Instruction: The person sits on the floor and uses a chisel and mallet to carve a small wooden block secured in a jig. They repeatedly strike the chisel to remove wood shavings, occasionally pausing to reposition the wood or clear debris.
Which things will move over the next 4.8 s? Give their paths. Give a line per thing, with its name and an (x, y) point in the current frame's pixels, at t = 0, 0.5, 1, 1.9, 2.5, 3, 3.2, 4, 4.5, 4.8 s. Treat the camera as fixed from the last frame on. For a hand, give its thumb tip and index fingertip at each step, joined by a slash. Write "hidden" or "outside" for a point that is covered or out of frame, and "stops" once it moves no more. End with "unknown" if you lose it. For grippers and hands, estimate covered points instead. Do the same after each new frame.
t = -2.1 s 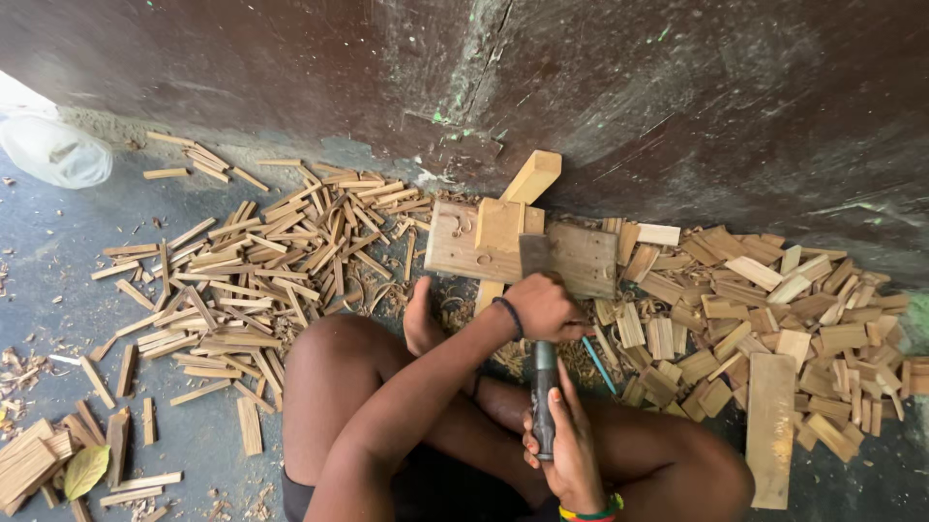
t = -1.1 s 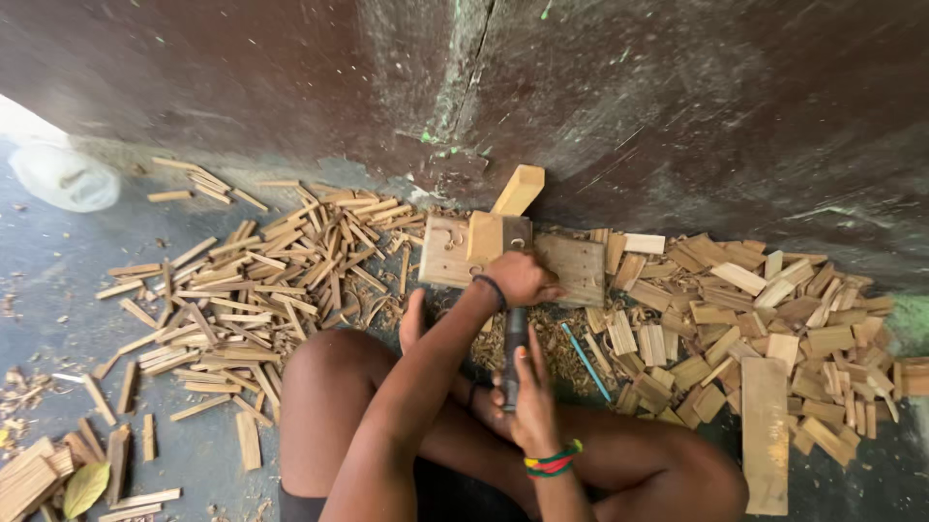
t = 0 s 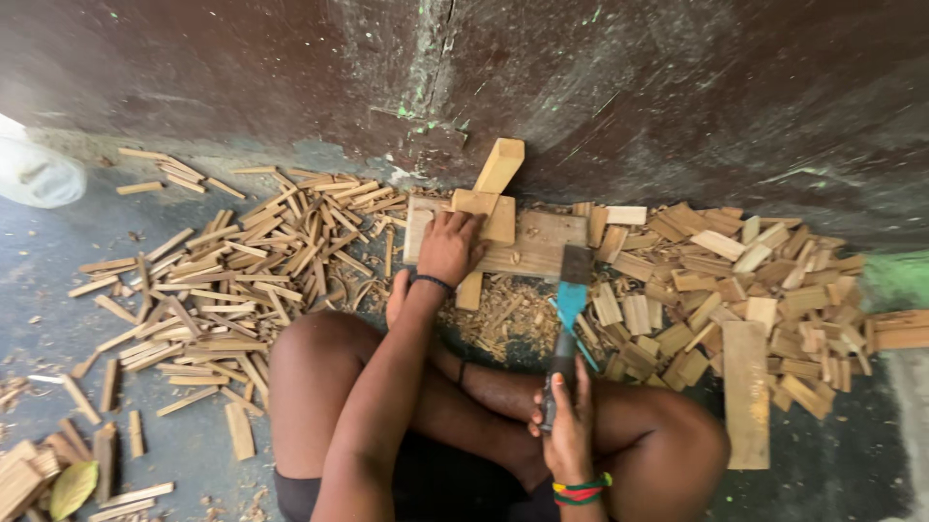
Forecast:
chisel with teal blade and dark handle: (566, 335) (559, 341) (560, 339) (546, 338) (517, 339) (511, 337) (510, 337) (504, 305) (582, 310) (565, 332)
left hand: (486, 245)/(483, 218) (484, 240)/(477, 221) (487, 231)/(475, 225) (514, 265)/(498, 214) (562, 324)/(543, 317) (558, 311)/(535, 316) (553, 311)/(539, 313) (547, 279)/(535, 280) (505, 269)/(502, 255) (484, 245)/(476, 213)
right hand: (556, 379)/(572, 354) (552, 379)/(568, 356) (551, 378)/(568, 356) (541, 387)/(559, 356) (531, 384)/(531, 354) (523, 380)/(525, 353) (513, 380)/(522, 352) (504, 339)/(513, 318) (587, 352)/(571, 347) (568, 373)/(574, 349)

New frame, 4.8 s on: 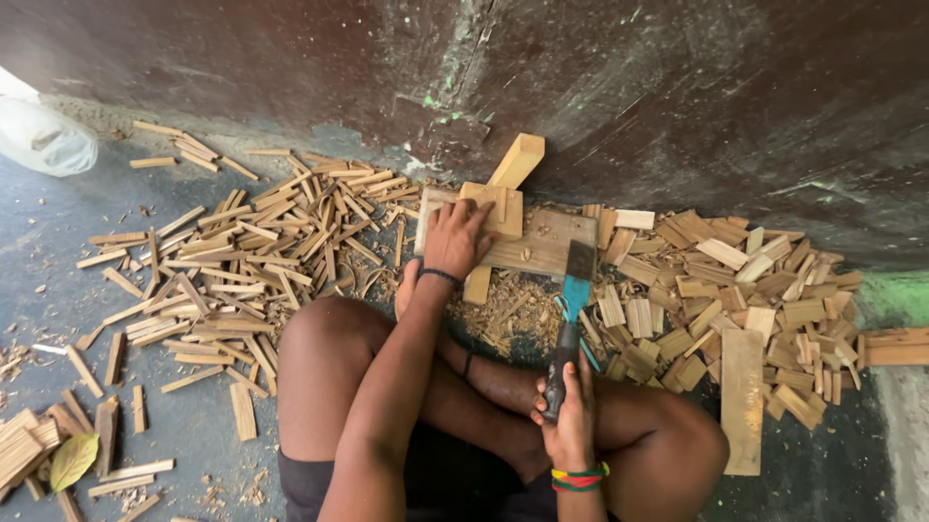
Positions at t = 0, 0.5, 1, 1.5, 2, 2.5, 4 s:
chisel with teal blade and dark handle: (569, 328) (573, 329) (538, 327) (518, 326) (515, 298) (590, 305) hidden
thin wooden strip: (505, 206) (501, 206) (510, 210) (510, 210) (510, 210) (510, 210) outside
left hand: (496, 237)/(491, 205) (494, 236)/(495, 215) (549, 265)/(531, 231) (554, 305)/(546, 303) (554, 276)/(530, 273) (546, 273)/(547, 261) outside
right hand: (571, 368)/(575, 345) (573, 369)/(579, 345) (545, 368)/(551, 342) (531, 367)/(531, 342) (518, 330)/(522, 310) (588, 345)/(576, 334) (545, 273)/(540, 277)

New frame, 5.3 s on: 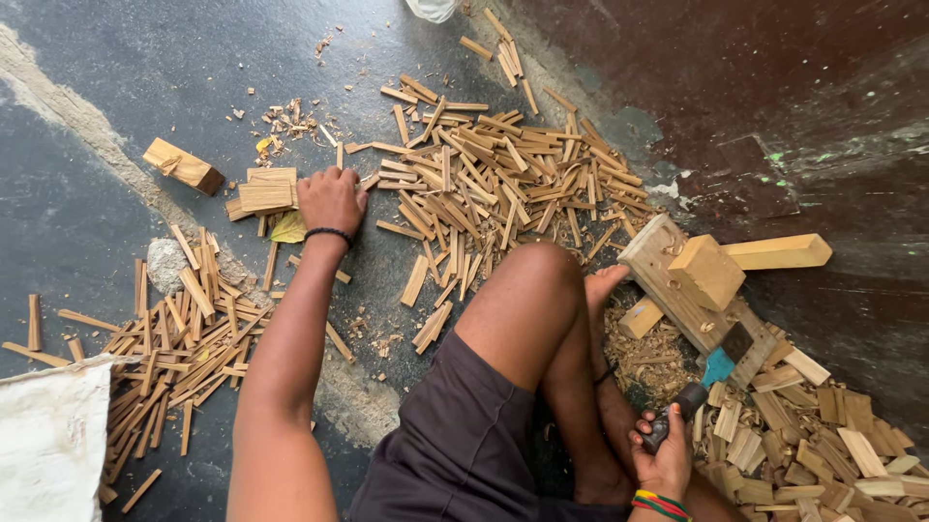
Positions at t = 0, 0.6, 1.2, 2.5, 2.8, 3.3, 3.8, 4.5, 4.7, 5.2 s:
chisel with teal blade and dark handle: (701, 386) (682, 405) (697, 428) (694, 420) (695, 418) (693, 411) (696, 419) (676, 426) (671, 420) (670, 417)
thin wooden strip: (363, 184) (388, 158) (719, 273) (737, 316) (729, 309) (742, 311) (741, 313) (782, 321) stops
left hand: (368, 195)/(352, 183) (412, 182)/(409, 180) (707, 308)/(692, 289) (676, 325)/(704, 302) (678, 319)/(691, 295) (692, 322)/(713, 303) (693, 324)/(718, 298) (724, 456)/(704, 430) (715, 444)/(695, 421) (713, 437)/(688, 415)
right hand: (675, 405)/(670, 407) (655, 421)/(651, 424) (666, 444)/(663, 444) (661, 440)/(656, 439) (662, 437)/(657, 437) (664, 433)/(657, 434) (671, 444)/(677, 439) (686, 477)/(674, 446) (683, 470)/(671, 442) (684, 468)/(670, 438)

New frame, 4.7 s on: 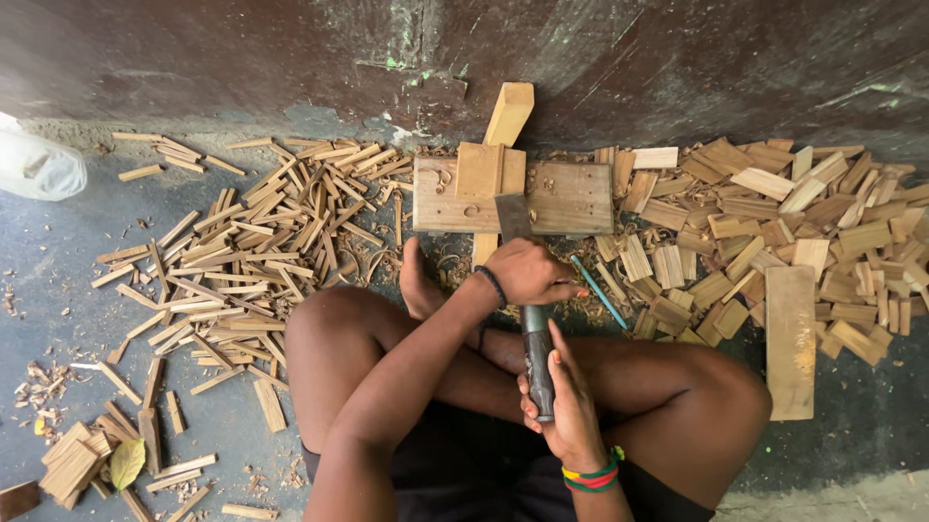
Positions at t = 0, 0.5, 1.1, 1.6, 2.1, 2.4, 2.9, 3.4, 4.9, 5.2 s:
chisel with teal blade and dark handle: (531, 309) (530, 307) (520, 309) (532, 253) (547, 279) (539, 294) (532, 279) (522, 261) (574, 277) (575, 284)
left hand: (580, 296)/(559, 285) (576, 290)/(550, 285) (566, 287)/(558, 283) (568, 229)/(557, 223) (599, 268)/(588, 256) (588, 272)/(568, 265) (577, 248)/(548, 249) (567, 230)/(550, 229) (511, 200)/(509, 188) (510, 197)/(511, 186)
right hand: (557, 354)/(550, 323) (558, 350)/(547, 320) (532, 352)/(537, 321) (536, 289)/(540, 261) (559, 332)/(559, 299) (559, 342)/(558, 310) (550, 322)/(548, 291) (523, 299)/(532, 269) (576, 322)/(586, 294) (578, 327)/(590, 299)

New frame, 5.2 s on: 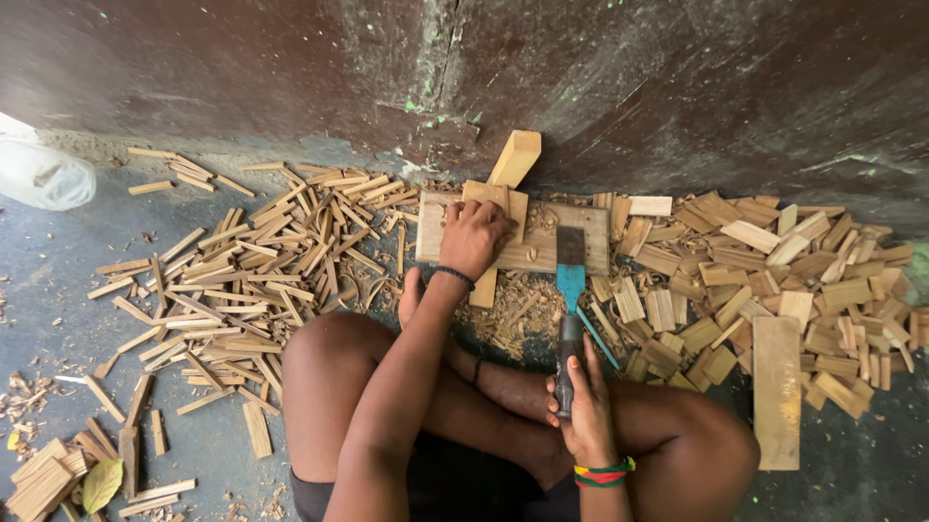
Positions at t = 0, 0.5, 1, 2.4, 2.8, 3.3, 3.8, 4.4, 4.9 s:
chisel with teal blade and dark handle: (570, 319) (585, 330) (574, 332) (543, 345) (530, 342) (530, 342) (538, 340) (524, 319) (524, 296)
left hand: (512, 234)/(513, 225) (504, 240)/(506, 202) (513, 243)/(504, 196) (582, 321)/(555, 311) (575, 313)/(556, 307) (571, 314)/(562, 307) (575, 311)/(557, 308) (566, 304)/(554, 296) (558, 286)/(546, 281)
right hand: (574, 360)/(584, 334) (584, 371)/(594, 344) (573, 381)/(591, 350) (557, 392)/(561, 358) (533, 391)/(547, 360) (524, 391)/(546, 360) (539, 391)/(554, 359) (520, 372)/(540, 343) (517, 338)/(535, 308)

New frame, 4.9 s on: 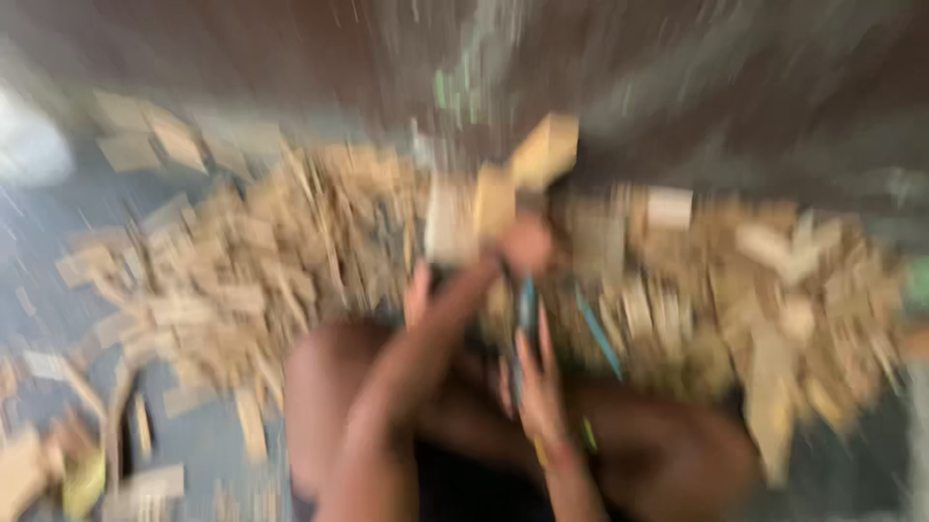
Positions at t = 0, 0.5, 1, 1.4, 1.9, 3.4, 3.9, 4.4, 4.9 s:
chisel with teal blade and dark handle: (527, 300) (554, 339) (535, 333) (533, 332) (528, 310) (596, 323) (578, 330) (543, 343) (543, 347)
left hand: (557, 288)/(545, 282) (610, 327)/(588, 316) (582, 308)/(558, 308) (581, 305)/(565, 302) (568, 273)/(562, 267) (518, 235)/(520, 211) (540, 255)/(527, 205) (591, 328)/(565, 319) (591, 331)/(561, 323)
right hand: (527, 349)/(542, 316) (563, 392)/(568, 356) (534, 384)/(547, 350) (530, 383)/(545, 349) (535, 344)/(540, 316) (600, 363)/(603, 336) (583, 379)/(591, 345) (556, 397)/(558, 360) (558, 397)/(557, 361)

